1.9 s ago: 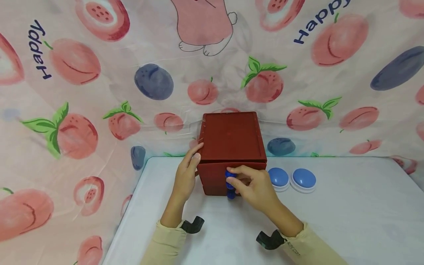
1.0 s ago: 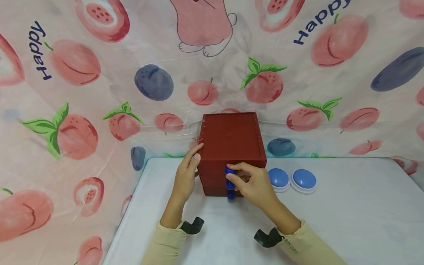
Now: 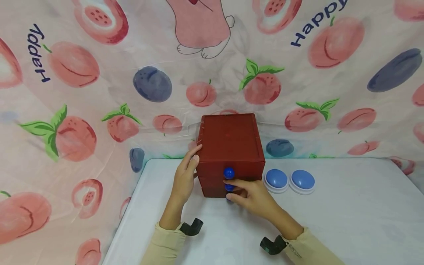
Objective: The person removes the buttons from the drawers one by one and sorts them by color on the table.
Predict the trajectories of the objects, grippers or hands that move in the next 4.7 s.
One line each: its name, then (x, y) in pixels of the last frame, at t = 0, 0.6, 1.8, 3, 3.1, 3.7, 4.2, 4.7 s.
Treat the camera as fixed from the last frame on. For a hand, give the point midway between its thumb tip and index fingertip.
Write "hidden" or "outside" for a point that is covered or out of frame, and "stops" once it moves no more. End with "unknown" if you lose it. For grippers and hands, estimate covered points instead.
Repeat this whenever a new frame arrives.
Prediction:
red drawer with blue knob: (230, 183) (229, 186) (231, 190) (233, 197) (232, 198) (234, 202) stops
right hand: (227, 190) (226, 189) (227, 204) (229, 221) (228, 222) (229, 229) (228, 232) (226, 198)

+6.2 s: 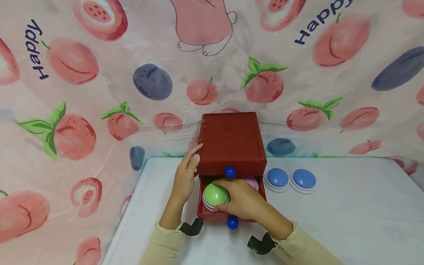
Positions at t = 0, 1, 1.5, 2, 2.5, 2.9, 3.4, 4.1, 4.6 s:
green button with white base: (216, 196) (216, 197) (218, 197) (228, 193) (240, 191) (257, 187) (282, 186) (286, 201) (285, 203)
right hand: (214, 195) (216, 196) (219, 198) (228, 193) (240, 191) (256, 186) (280, 185) (286, 200) (283, 204)

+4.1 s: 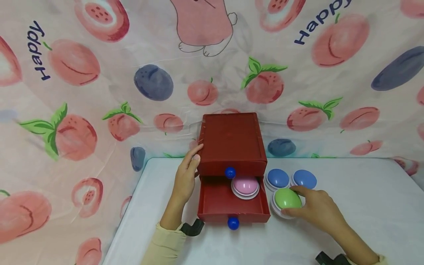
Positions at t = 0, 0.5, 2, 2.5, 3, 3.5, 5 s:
right hand: (286, 200) (284, 204) (283, 204) (282, 194) (267, 186) (247, 187) (240, 194)

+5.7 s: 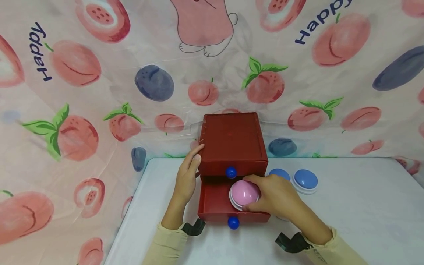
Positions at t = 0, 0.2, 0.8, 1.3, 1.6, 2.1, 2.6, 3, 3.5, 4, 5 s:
pink button with white base: (244, 194) (244, 193) (257, 190) (282, 190) (294, 193) (296, 211) (294, 232) (294, 236) stops
right hand: (244, 195) (244, 194) (258, 190) (282, 190) (294, 193) (295, 211) (294, 230) (294, 236) (293, 236) (294, 236) (272, 213)

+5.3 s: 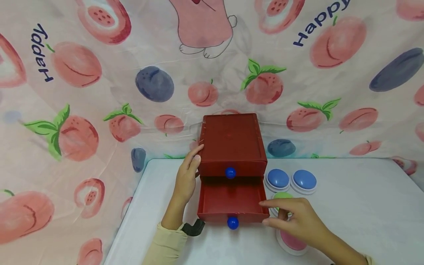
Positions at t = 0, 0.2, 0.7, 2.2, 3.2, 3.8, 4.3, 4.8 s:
red drawer with blue knob: (233, 201) (233, 201) (234, 199) (232, 189) (232, 186) (232, 183) stops
right hand: (263, 214) (260, 214) (259, 211) (233, 203) (228, 193) (228, 189) (227, 202) (229, 199)

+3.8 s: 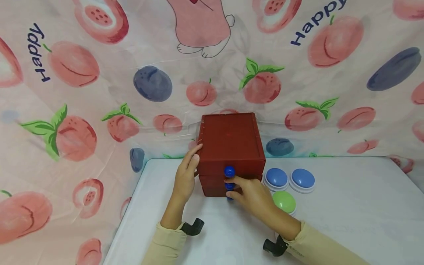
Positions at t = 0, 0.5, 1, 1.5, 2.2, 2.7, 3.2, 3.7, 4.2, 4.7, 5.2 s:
red drawer with blue knob: (230, 193) (230, 193) (230, 193) (230, 196) (231, 204) (232, 208) (233, 213) stops
right hand: (227, 188) (226, 202) (228, 198) (228, 202) (228, 217) (229, 228) (229, 242) (236, 217) (242, 208) stops

